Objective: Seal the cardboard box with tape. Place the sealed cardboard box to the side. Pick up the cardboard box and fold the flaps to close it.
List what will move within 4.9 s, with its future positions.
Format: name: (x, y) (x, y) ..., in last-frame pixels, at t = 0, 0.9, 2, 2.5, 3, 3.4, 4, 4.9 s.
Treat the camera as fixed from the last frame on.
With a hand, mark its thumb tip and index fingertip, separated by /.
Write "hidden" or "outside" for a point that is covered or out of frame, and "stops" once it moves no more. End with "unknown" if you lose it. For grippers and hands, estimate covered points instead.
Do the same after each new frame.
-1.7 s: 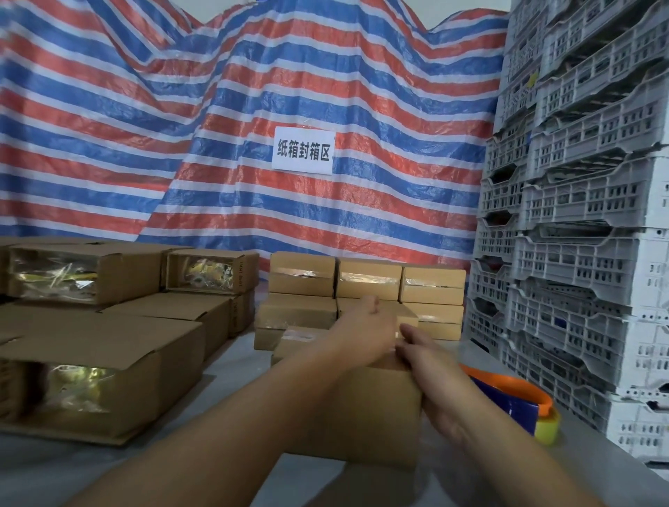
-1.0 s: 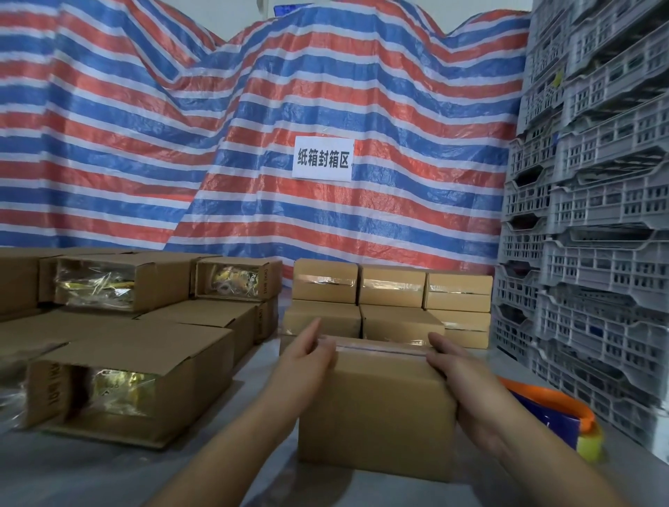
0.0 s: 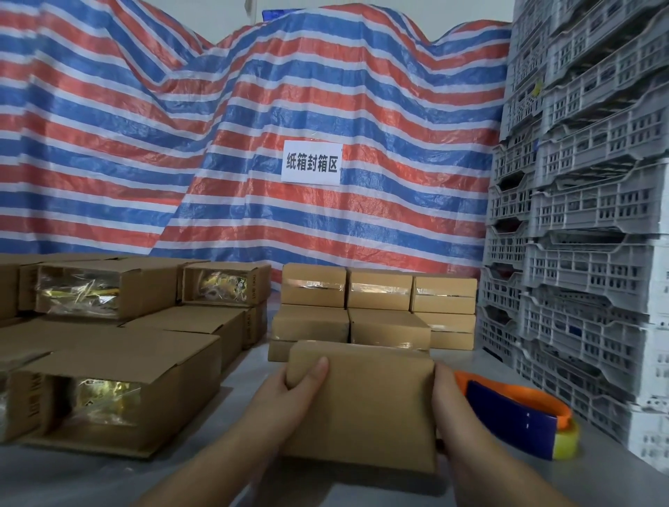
brown cardboard box: (361, 406) (366, 404) (468, 348) (463, 345) stops
brown cardboard box: (10, 287) (10, 287) (10, 287) (10, 287) (10, 287) (10, 287) (10, 287) outside
left hand: (325, 358)/(312, 368) (327, 341)/(332, 362) (445, 313)/(427, 323) (459, 326)/(435, 324) (425, 287)/(406, 304) (316, 307)/(303, 339) (193, 292)/(172, 355) outside
right hand: (430, 368)/(416, 394) (419, 364)/(406, 382) (499, 325)/(488, 334) (502, 316)/(501, 333) (462, 279)/(464, 296) (365, 311)/(377, 336) (229, 330)/(224, 333) outside

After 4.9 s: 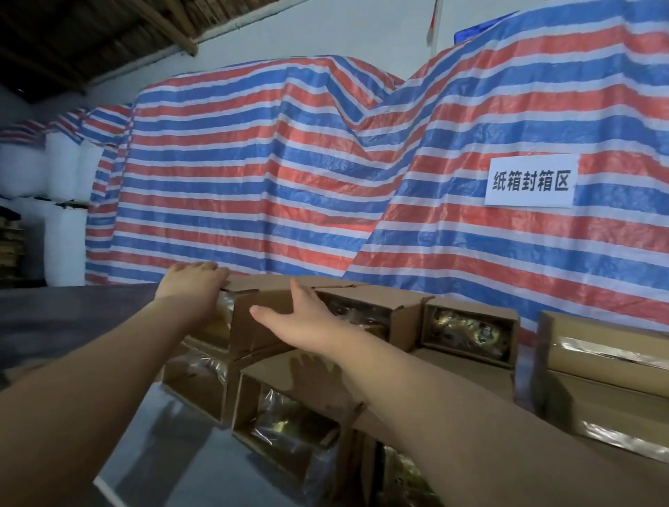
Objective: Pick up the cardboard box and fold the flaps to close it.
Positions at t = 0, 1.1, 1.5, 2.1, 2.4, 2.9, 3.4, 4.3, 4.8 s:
brown cardboard box: (246, 314) (502, 290) hidden hidden hidden hidden hidden hidden hidden
left hand: (219, 295)/(232, 269) (445, 207)/(444, 206) outside outside outside outside outside outside outside
right hand: (246, 305)/(284, 272) (513, 219)/(493, 222) outside outside outside outside outside outside outside

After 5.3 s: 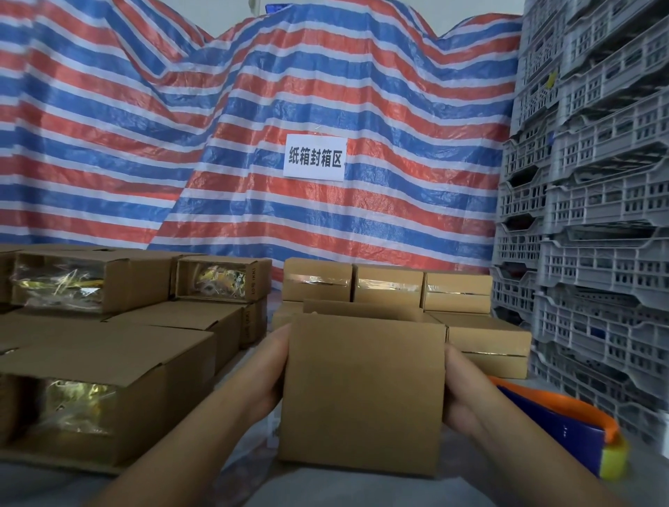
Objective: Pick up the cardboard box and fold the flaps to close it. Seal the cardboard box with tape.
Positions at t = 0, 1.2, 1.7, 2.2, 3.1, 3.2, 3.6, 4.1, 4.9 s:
brown cardboard box: (363, 391) (358, 400) (361, 400) (361, 402) (355, 404) (355, 403) (349, 408) (352, 404) (365, 408)
orange and blue tape dispenser: (561, 429) (561, 429) (561, 429) (561, 429) (561, 429) (561, 429) (561, 429) (534, 424) (426, 279)
left hand: (318, 325)/(336, 340) (321, 333)/(306, 301) (321, 336)/(313, 306) (323, 339)/(315, 336) (409, 390)/(391, 330) (410, 389)/(392, 330) (400, 386)/(393, 331) (410, 390)/(387, 330) (397, 340)/(389, 334)
right hand: (412, 338)/(398, 353) (403, 342)/(401, 332) (405, 345)/(402, 312) (402, 344)/(398, 346) (404, 340)/(397, 344) (412, 316)/(399, 322) (377, 347)/(371, 343) (495, 401)/(541, 423) (421, 227)/(408, 262)

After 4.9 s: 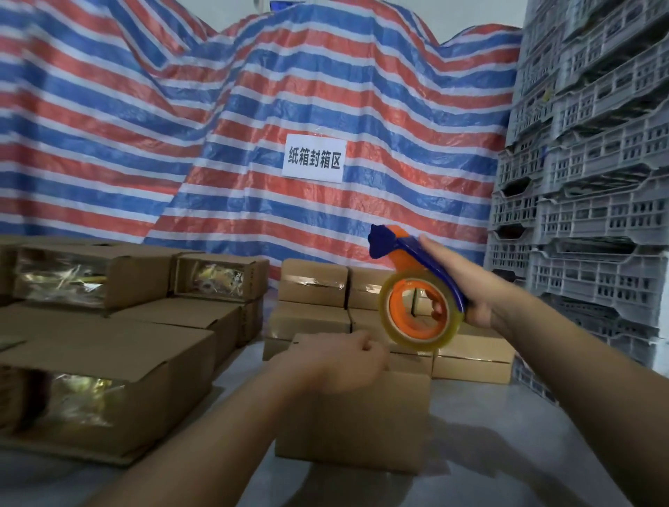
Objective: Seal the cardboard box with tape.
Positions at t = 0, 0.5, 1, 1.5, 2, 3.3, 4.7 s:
orange and blue tape dispenser: (417, 290) (393, 306) (391, 306) (394, 312) (382, 316) (363, 319) (363, 317)
left hand: (388, 345)/(381, 339) (303, 272)/(336, 305) (332, 286)/(333, 287) (308, 316)/(310, 313) (282, 329)/(284, 321) (269, 359)/(275, 362) (288, 322)/(286, 342)
right hand: (415, 240)/(401, 272) (376, 263)/(371, 286) (371, 261)/(369, 278) (364, 273)/(371, 297) (338, 282)/(355, 304) (312, 295)/(333, 303) (311, 296)/(329, 304)

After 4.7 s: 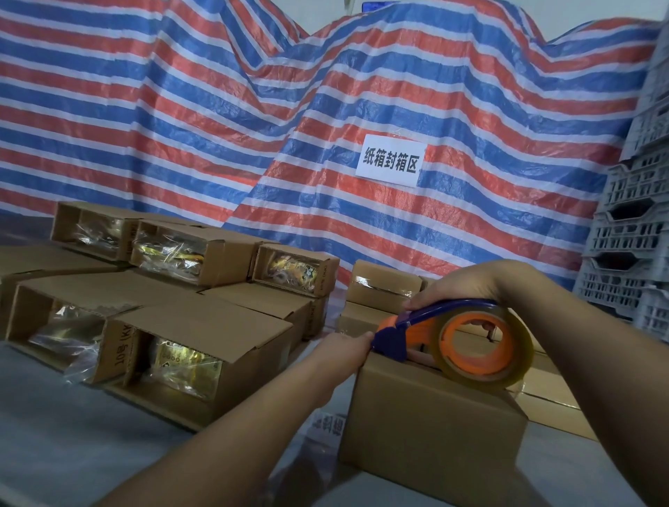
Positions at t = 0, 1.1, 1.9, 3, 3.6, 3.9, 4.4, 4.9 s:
brown cardboard box: (432, 426) (432, 429) (430, 430) (423, 423) (415, 421) stops
orange and blue tape dispenser: (462, 340) (569, 367) (667, 398) outside outside outside outside outside
left hand: (371, 328)/(364, 348) (367, 327)/(359, 335) (444, 385)/(424, 349) (512, 426)/(482, 361) (542, 447)/(521, 374) stops
right hand: (401, 306)/(413, 316) (465, 328)/(478, 342) (523, 342)/(547, 367) (567, 371)/(606, 413) (608, 368)/(609, 404) (566, 420)/(626, 442) (608, 433)/outside (610, 442)/outside

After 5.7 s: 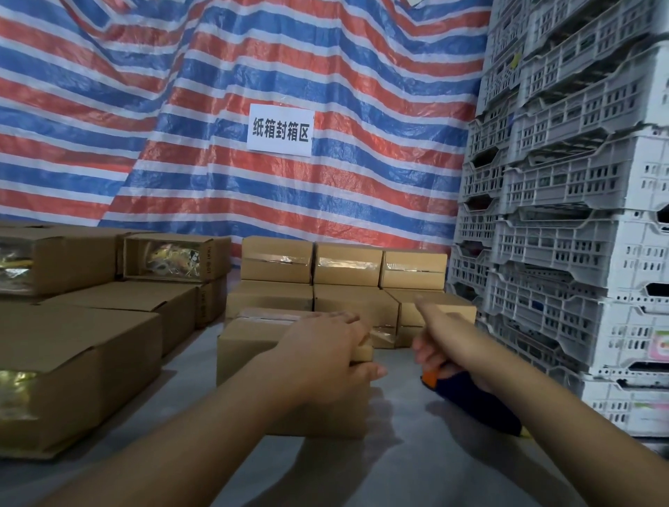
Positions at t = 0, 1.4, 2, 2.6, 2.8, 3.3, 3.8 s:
brown cardboard box: (295, 374) (300, 379) (297, 373) (295, 362) (294, 376) (294, 358) (278, 255)
left hand: (385, 366)/(377, 315) (318, 264)/(310, 225) (228, 300)/(255, 311) (247, 313)/(237, 341) (243, 320)/(237, 354) (223, 298)/(247, 318) (234, 206)/(254, 230)
right hand: (419, 290)/(414, 347) (354, 295)/(351, 288) (365, 308)/(343, 333) (345, 298)/(341, 346) (341, 319)/(339, 352) (358, 314)/(335, 335) (324, 215)/(306, 233)

